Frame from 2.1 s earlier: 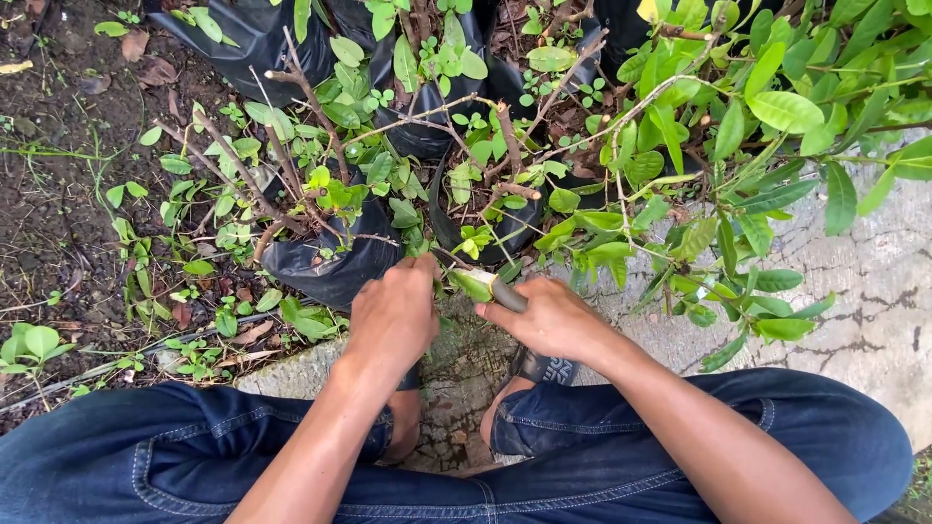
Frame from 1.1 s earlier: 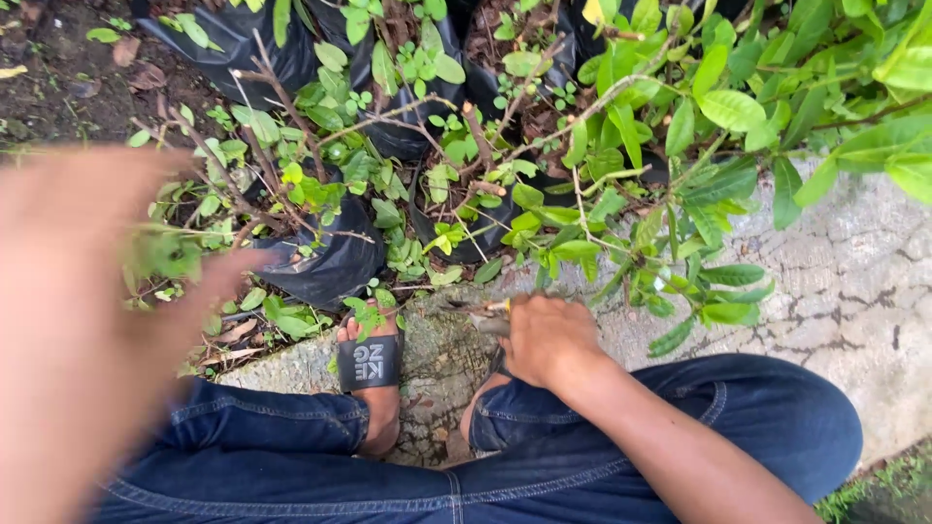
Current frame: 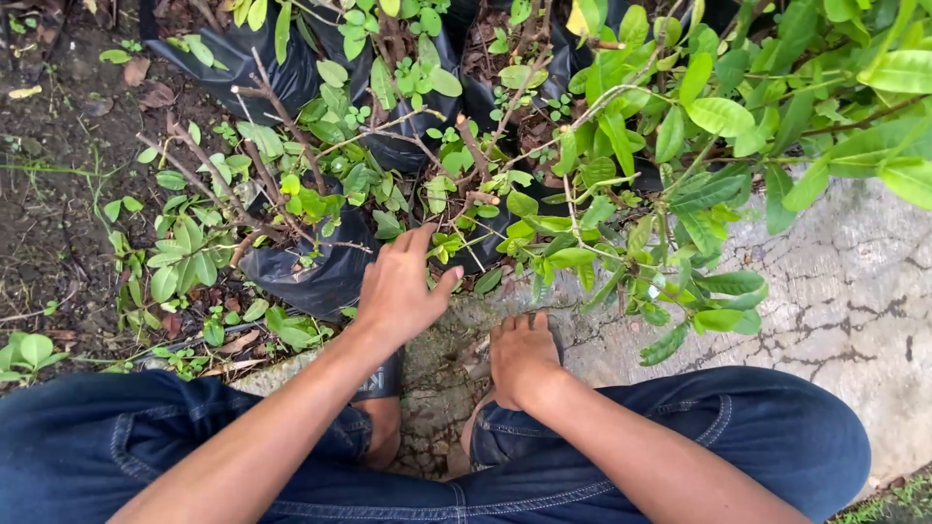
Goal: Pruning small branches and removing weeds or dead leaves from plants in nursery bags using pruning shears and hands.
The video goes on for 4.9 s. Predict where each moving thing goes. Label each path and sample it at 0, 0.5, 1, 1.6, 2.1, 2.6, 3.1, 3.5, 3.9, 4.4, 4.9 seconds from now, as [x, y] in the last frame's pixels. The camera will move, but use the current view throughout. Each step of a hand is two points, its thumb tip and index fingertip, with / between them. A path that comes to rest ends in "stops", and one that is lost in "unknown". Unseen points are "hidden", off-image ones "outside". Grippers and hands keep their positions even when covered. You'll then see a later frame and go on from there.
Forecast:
pruning shears with gray handles: [482, 346] [482, 350] [484, 346] [445, 288] [453, 283] [454, 302] [466, 309] [451, 298] [454, 283] [472, 334] [482, 356]
left hand: [448, 274]/[436, 232] [417, 248]/[422, 236] [402, 227]/[407, 220] [402, 228]/[407, 223] [414, 237]/[420, 231] [434, 237]/[446, 222] [439, 246]/[444, 245] [427, 233]/[429, 233] [433, 236]/[434, 234] [428, 233]/[445, 213] [463, 257]/[469, 247]
right hand: [513, 374]/[506, 337] [507, 350]/[499, 326] [495, 366]/[508, 357] [451, 302]/[441, 314] [444, 289]/[454, 309] [448, 321]/[435, 332] [466, 336]/[442, 339] [451, 318]/[431, 326] [447, 295]/[438, 310] [479, 363]/[498, 337] [493, 379]/[491, 335]

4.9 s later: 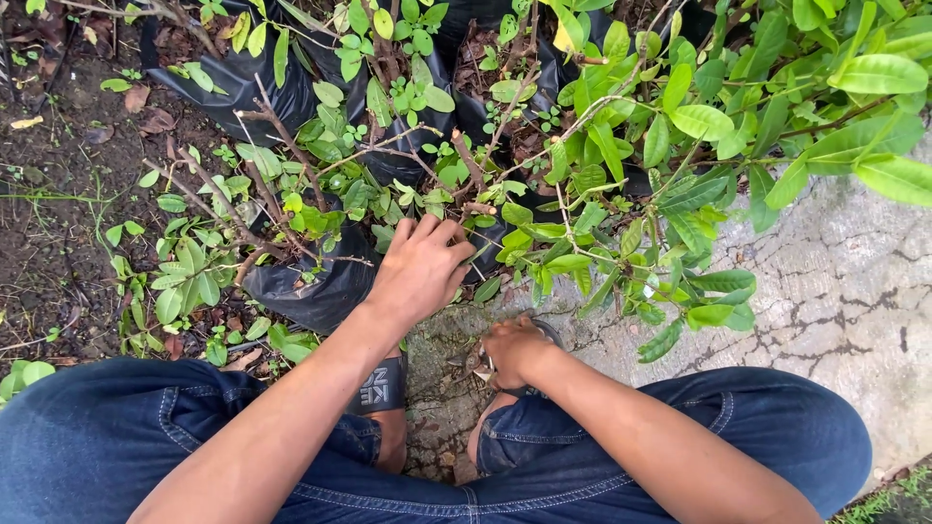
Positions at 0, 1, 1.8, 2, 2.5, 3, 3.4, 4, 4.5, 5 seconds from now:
left hand: [459, 267]/[465, 257] [417, 193]/[417, 193] [487, 270]/[479, 284] [480, 282]/[481, 286] [469, 292]/[475, 294] [469, 287]/[474, 262] [466, 279]/[476, 252] [475, 287]/[486, 258] [455, 291]/[478, 260] [455, 284]/[477, 261]
right hand: [494, 386]/[490, 343] [511, 266]/[511, 262] [506, 261]/[492, 255] [495, 268]/[488, 262] [519, 274]/[508, 257] [495, 281]/[488, 277] [516, 272]/[503, 256] [509, 284]/[491, 276] [537, 255]/[528, 259] [500, 306]/[499, 291]

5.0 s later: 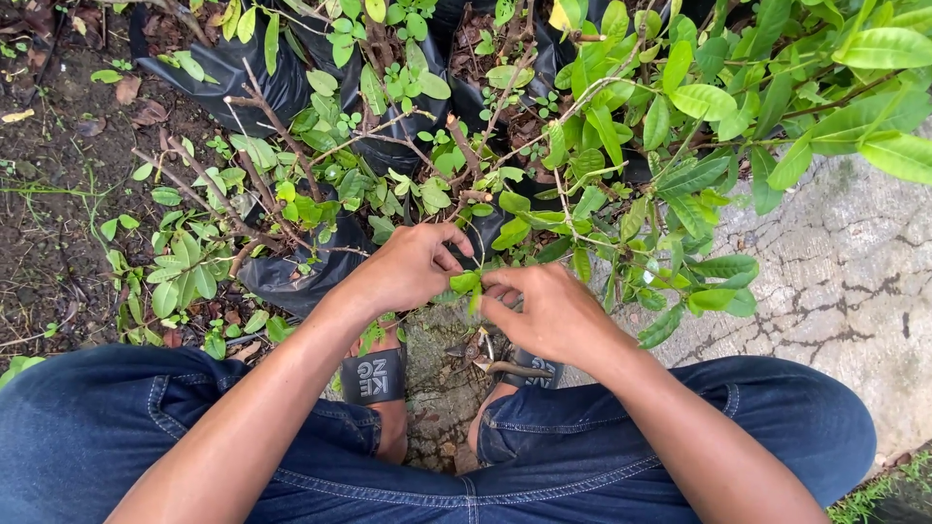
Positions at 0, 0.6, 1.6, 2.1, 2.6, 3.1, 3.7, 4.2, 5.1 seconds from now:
left hand: [443, 280]/[465, 257] [464, 300]/[473, 280] [371, 231]/[381, 218] [367, 192]/[379, 185] [406, 209]/[412, 192] [408, 196]/[411, 200] [379, 218]/[378, 216] [492, 298]/[498, 292] [475, 295]/[482, 284]
right hand: [487, 303]/[487, 286] [507, 276]/[489, 287] [494, 300]/[491, 305] [498, 294]/[492, 289] [508, 292]/[509, 285] [514, 291]/[515, 285] [529, 289]/[521, 281] stops

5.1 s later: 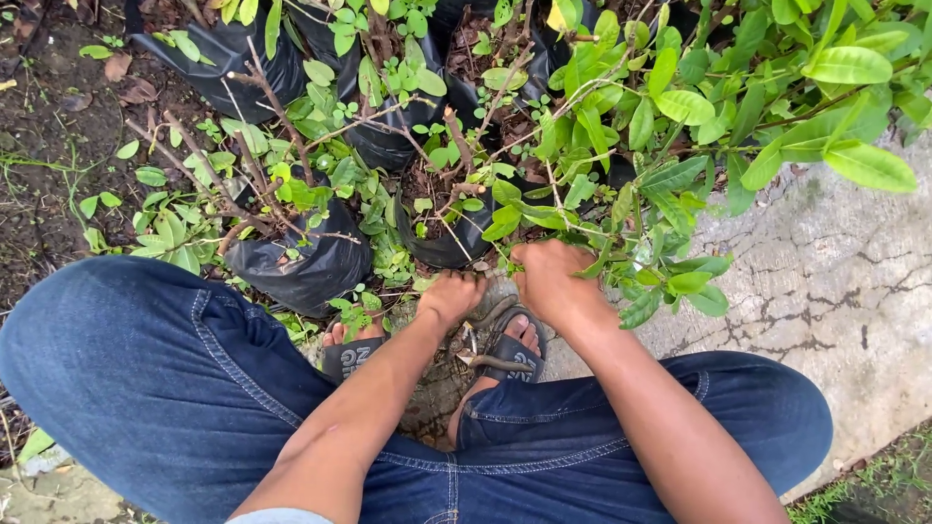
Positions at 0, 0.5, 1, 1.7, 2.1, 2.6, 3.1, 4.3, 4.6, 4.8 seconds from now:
handful of loose green leaves: [387, 240] [387, 240] [375, 204] [375, 203] [383, 196] [375, 203] [375, 203] [379, 183] stops
left hand: [468, 290]/[476, 280] [421, 300]/[424, 285] [398, 254]/[374, 207] [392, 251]/[387, 234] [395, 239]/[393, 237] [413, 275]/[410, 274] [412, 266]/[384, 255] [370, 206]/[358, 190] [379, 208]/[380, 190] [370, 194]/[358, 178]

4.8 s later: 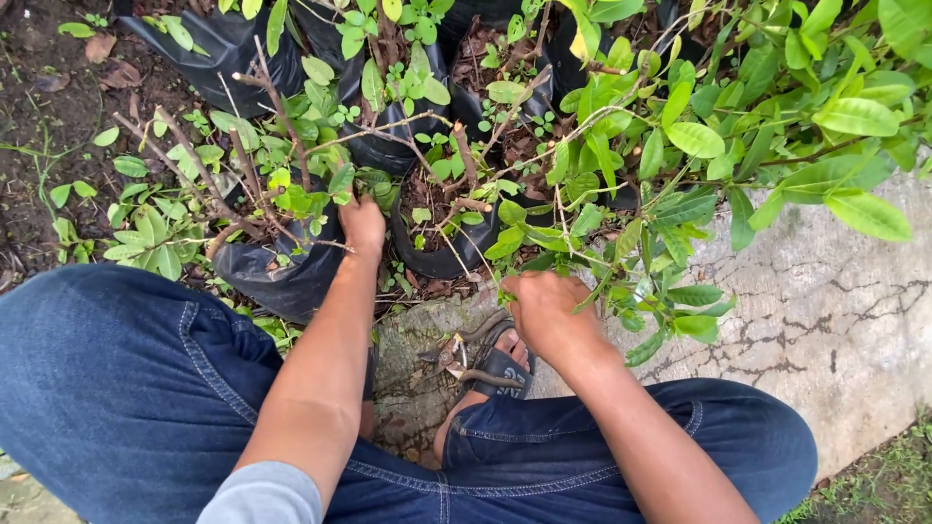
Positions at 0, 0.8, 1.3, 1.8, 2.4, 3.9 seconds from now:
pruning shears with gray handles: [466, 365] [466, 365] [451, 369] [473, 355] [509, 272] hidden
handful of loose green leaves: [373, 186] [351, 181] hidden hidden hidden hidden
left hand: [364, 198]/[352, 181] [370, 192]/[356, 180] [401, 158]/[401, 151] [374, 159]/[397, 146] [514, 286]/[465, 214] outside/[565, 508]
right hand: [520, 305]/[505, 301] [517, 305]/[508, 294] [471, 387]/[456, 343] [478, 373]/[494, 337] [493, 302]/[491, 319] unknown

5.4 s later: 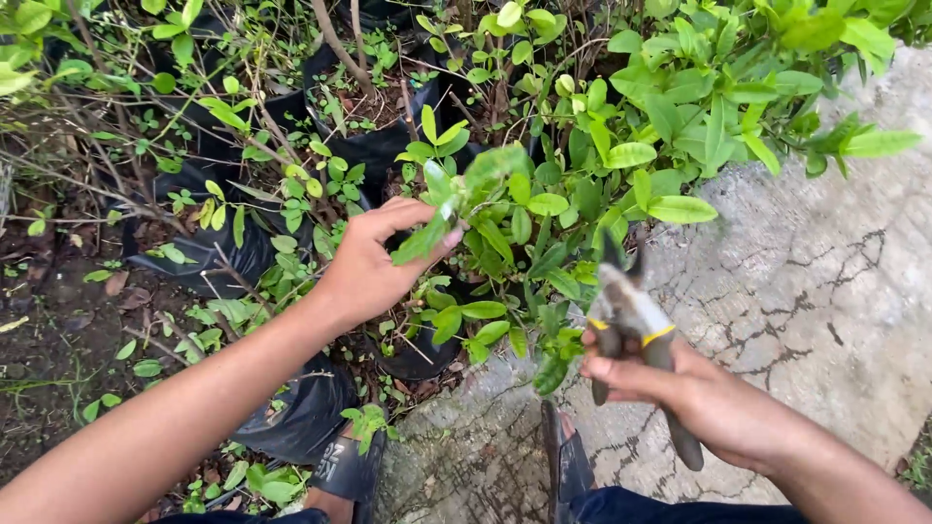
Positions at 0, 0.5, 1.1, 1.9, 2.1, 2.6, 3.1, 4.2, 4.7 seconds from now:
pruning shears with gray handles: [631, 323] [597, 324] [562, 273] [553, 257] [554, 249] [540, 253] [548, 251] [586, 266] [558, 299]
left hand: [454, 245]/[459, 225] [449, 240]/[453, 207] [416, 187]/[419, 167] [456, 242]/[475, 232] [438, 219]/[458, 201] [454, 236]/[448, 213] [461, 245]/[463, 226] [441, 245]/[462, 249] [445, 257]/[466, 260]
right hand: [602, 371]/[587, 329] [623, 399]/[571, 361] [574, 347]/[592, 270] [558, 301]/[567, 289] [553, 288]/[580, 325] [545, 291]/[572, 246] [552, 293]/[580, 246] [604, 311]/[611, 281] [574, 343]/[588, 323]

